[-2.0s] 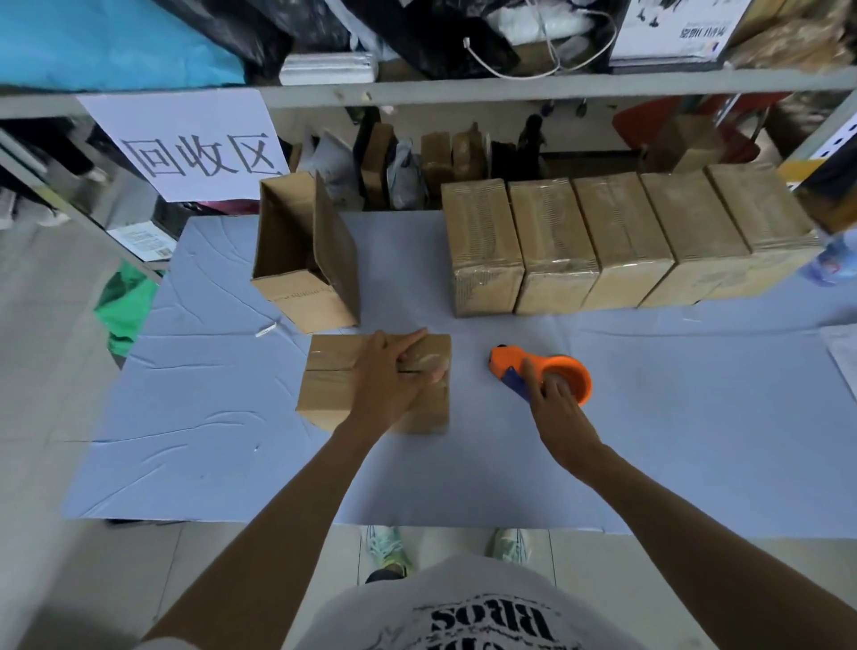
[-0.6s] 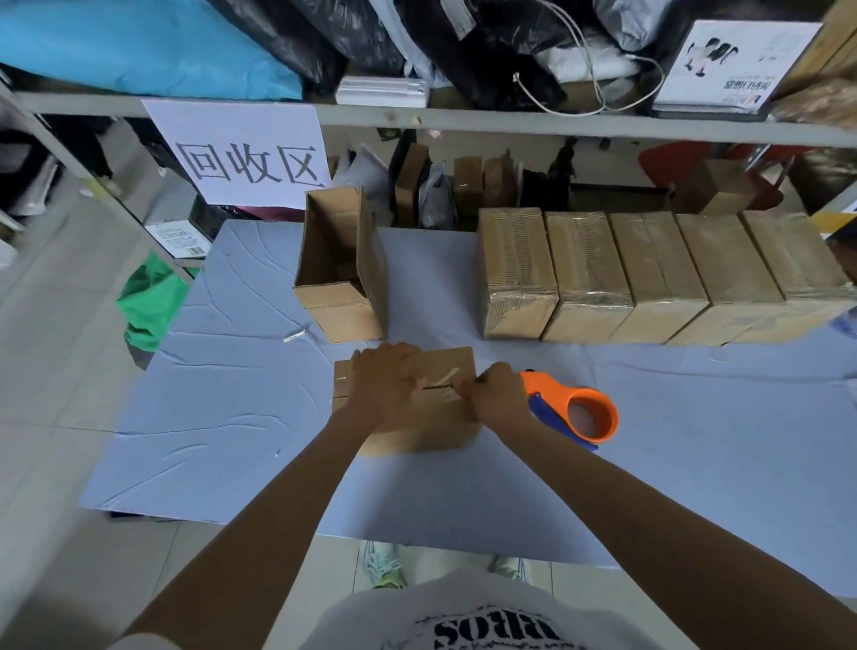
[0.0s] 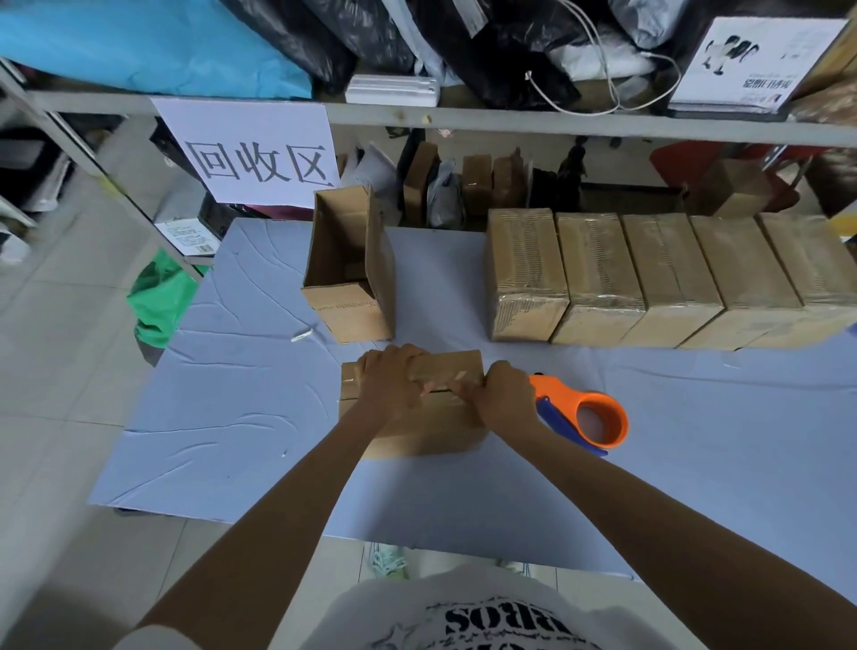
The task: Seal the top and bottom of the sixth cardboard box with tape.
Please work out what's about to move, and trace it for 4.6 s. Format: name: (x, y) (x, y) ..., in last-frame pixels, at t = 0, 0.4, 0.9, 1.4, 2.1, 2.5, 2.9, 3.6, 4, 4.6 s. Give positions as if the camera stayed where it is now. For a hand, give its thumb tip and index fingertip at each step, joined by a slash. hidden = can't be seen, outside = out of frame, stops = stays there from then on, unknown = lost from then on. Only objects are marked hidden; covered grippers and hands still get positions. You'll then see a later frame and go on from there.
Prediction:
closed brown cardboard box: (414, 403) (414, 434) (429, 406) (440, 425) (429, 420) stops
orange and blue tape dispenser: (578, 413) (578, 413) (578, 413) (578, 413) (584, 402) (579, 373) (554, 371) (533, 351) (529, 335) (574, 343)
left hand: (425, 371)/(423, 346) (438, 364)/(440, 344) (467, 360)/(422, 319) (474, 375)/(427, 340) (492, 411)/(435, 349) (485, 377)/(496, 358) (483, 370)/(493, 363) (470, 346)/(473, 350) (463, 342)/(468, 345) (462, 342)/(460, 346)
right hand: (464, 376)/(486, 393) (461, 373)/(485, 392) (480, 364)/(480, 361) (489, 384)/(490, 379) (577, 427)/(588, 403) (589, 417)/(581, 396) unknown

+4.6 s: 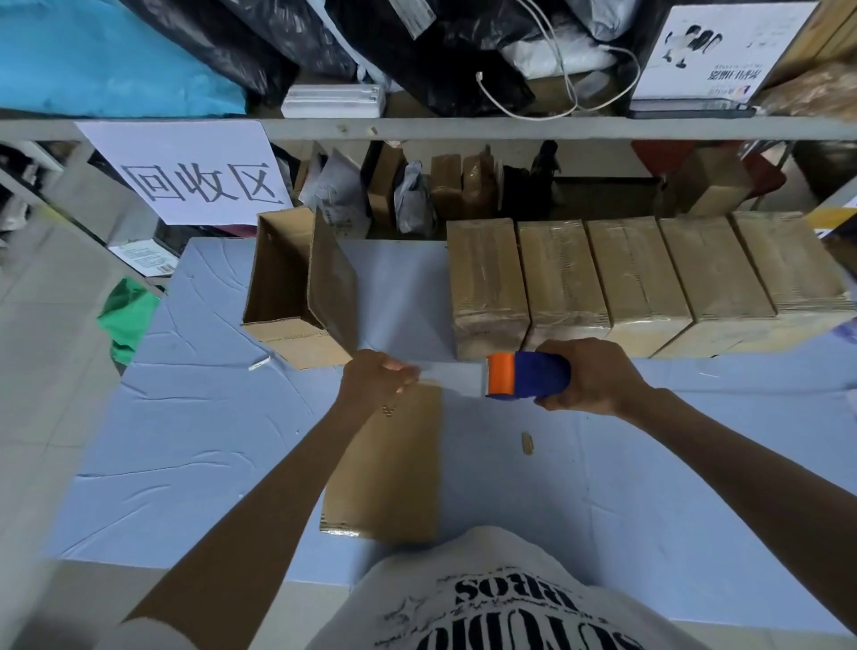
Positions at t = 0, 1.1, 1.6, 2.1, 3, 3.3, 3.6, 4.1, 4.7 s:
closed brown cardboard box: (383, 460) (383, 460) (383, 460) (388, 459) (440, 457) (432, 456) (403, 449) (383, 445) (385, 447)
orange and blue tape dispenser: (528, 375) (541, 373) (540, 378) (539, 381) (550, 383) (536, 380) (482, 377) (504, 393) (496, 394)
left hand: (414, 374)/(412, 379) (429, 375)/(424, 370) (428, 375)/(421, 370) (430, 375)/(396, 332) (470, 404)/(438, 372) (453, 399)/(412, 350) (455, 406)/(409, 352) (442, 412)/(404, 347) (445, 411)/(386, 343)
right hand: (535, 404)/(530, 360) (551, 404)/(545, 359) (549, 409)/(543, 363) (546, 412)/(540, 364) (531, 401)/(534, 352) (511, 394)/(520, 349) (449, 386)/(472, 353) (482, 404)/(500, 364) (481, 411)/(501, 378)

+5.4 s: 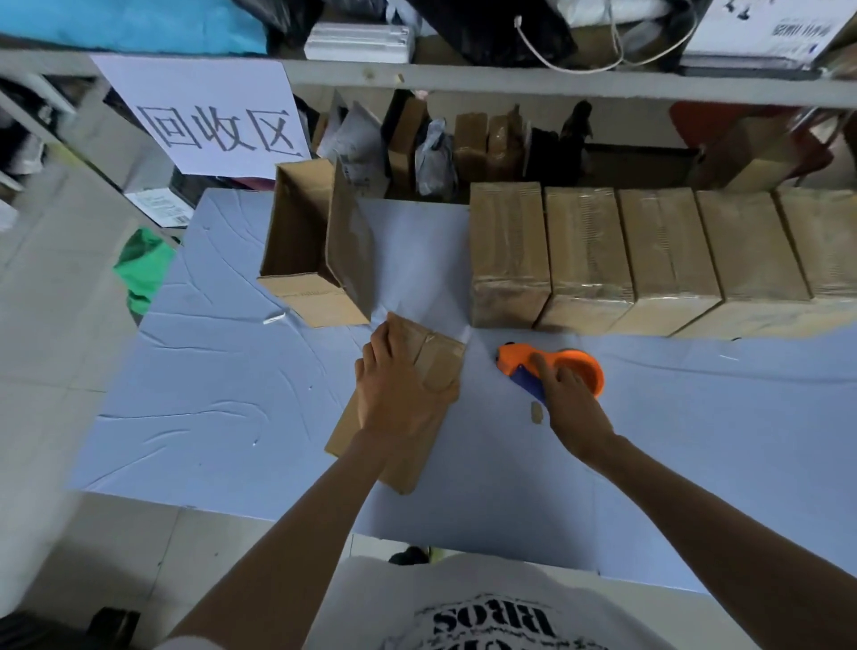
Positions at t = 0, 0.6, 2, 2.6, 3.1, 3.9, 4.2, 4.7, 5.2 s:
closed brown cardboard box: (396, 403) (427, 405) (430, 408) (430, 407) (431, 400) (424, 405) (434, 412) (434, 379) (420, 393)
left hand: (457, 375)/(391, 319) (426, 339)/(392, 316) (385, 329)/(380, 340) (382, 334)/(385, 312) (383, 323)/(378, 304) (378, 326)/(374, 310) (379, 323)/(387, 320) (441, 375)/(400, 320) (410, 346)/(351, 306)
right hand: (553, 404)/(534, 362) (474, 341)/(477, 333) (465, 337)/(473, 344) (461, 330)/(471, 313) (462, 332)/(446, 330) (463, 311)/(458, 296) (420, 334)/(409, 348) (448, 326)/(455, 268) (428, 383)/(437, 330)

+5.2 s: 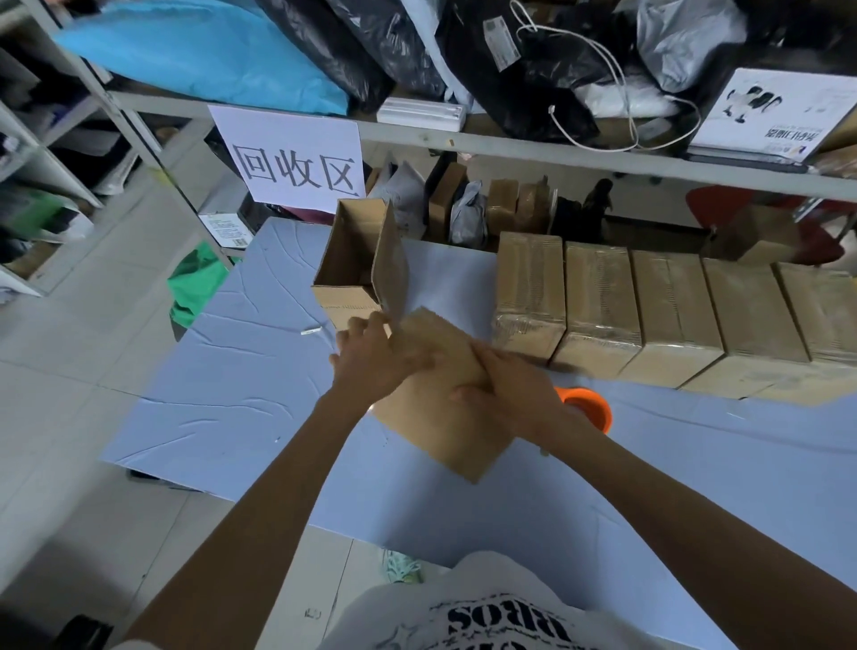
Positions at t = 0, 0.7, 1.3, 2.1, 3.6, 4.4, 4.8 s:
closed brown cardboard box: (442, 395) (435, 428) (423, 430) (417, 435) stops
orange and blue tape dispenser: (573, 411) (573, 411) (558, 402) (544, 364) (560, 365) (558, 368) (555, 372)
left hand: (437, 354)/(388, 317) (503, 403)/(461, 348) (481, 409)/(449, 350) (475, 373)/(487, 355) (456, 360)/(453, 354) (463, 359)/(463, 355) (463, 358)/(461, 353)
right hand: (449, 389)/(461, 346) (451, 424)/(467, 442) (538, 434)/(567, 415) (541, 405)/(546, 384) (557, 403)/(563, 361) (557, 408)/(562, 367) (554, 413)/(561, 373)

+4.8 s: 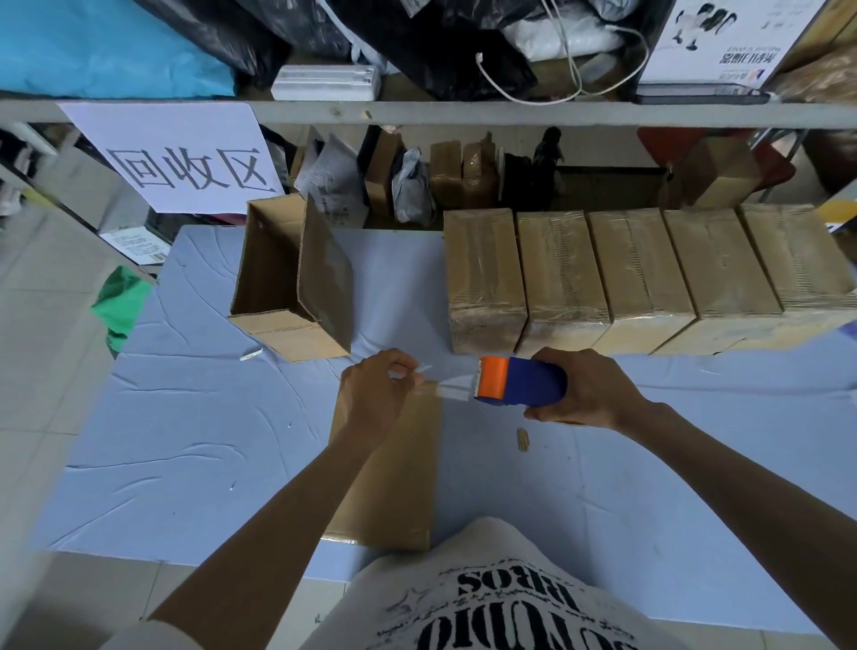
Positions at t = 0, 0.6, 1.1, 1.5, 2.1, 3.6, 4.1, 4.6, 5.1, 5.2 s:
closed brown cardboard box: (383, 464) (381, 460) (409, 458) (374, 465) (351, 450) (370, 454) (409, 433) (412, 437) stops
orange and blue tape dispenser: (520, 381) (524, 398) (500, 391) (408, 388) (483, 412) (528, 417) (519, 460) stops
left hand: (420, 370)/(416, 365) (443, 409)/(381, 376) (438, 403)/(391, 366) (431, 407)/(369, 352) (413, 415)/(361, 348) (434, 420)/(380, 349) (435, 389)/(357, 337) (368, 376)/(359, 371) (366, 370)/(365, 380) (364, 369)/(363, 384)
right hand: (526, 418)/(529, 369) (513, 418)/(513, 366) (482, 399)/(486, 348) (400, 385)/(423, 353) (474, 418)/(484, 383) (538, 443)/(515, 395) (448, 373)/(449, 358) (445, 385)/(453, 365) (441, 373)/(443, 373) (443, 368)/(447, 370)

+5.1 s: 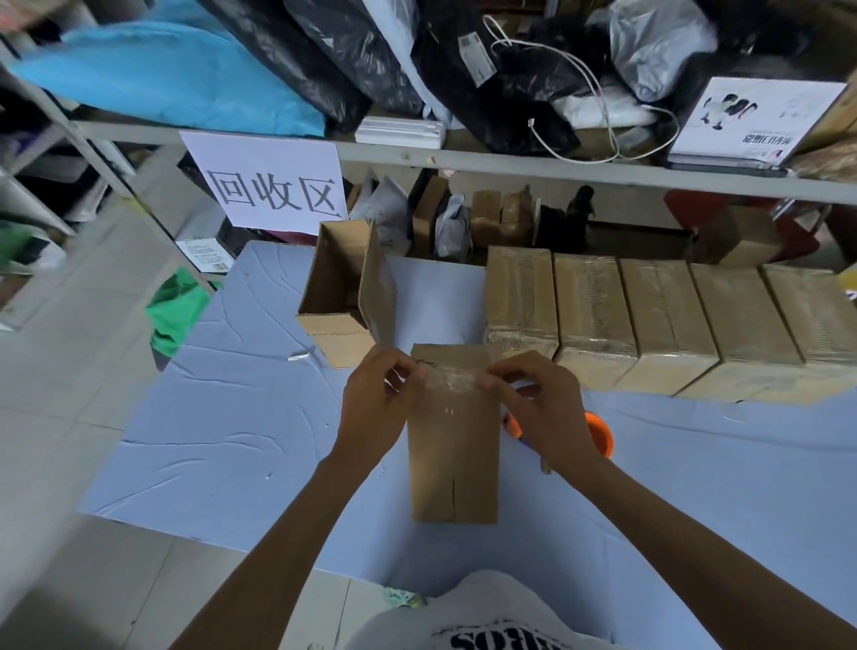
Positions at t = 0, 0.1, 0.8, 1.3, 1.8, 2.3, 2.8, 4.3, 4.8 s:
closed brown cardboard box: (454, 433) (453, 433) (453, 438) (452, 434) (455, 436) (457, 435) (453, 432) (442, 354) (442, 282)
left hand: (420, 367)/(419, 375) (419, 365)/(418, 377) (415, 370)/(412, 384) (417, 361)/(413, 375) (428, 365)/(418, 355) (422, 360)/(416, 357) (411, 352)/(417, 345) (430, 352)/(395, 330) (434, 283)/(418, 266)
right hand: (487, 375)/(489, 375) (488, 371)/(491, 373) (486, 377)/(486, 385) (477, 368)/(485, 382) (473, 367)/(485, 360) (466, 377)/(470, 363) (457, 360)/(467, 360) (463, 354)/(471, 333) (453, 280)/(467, 264)

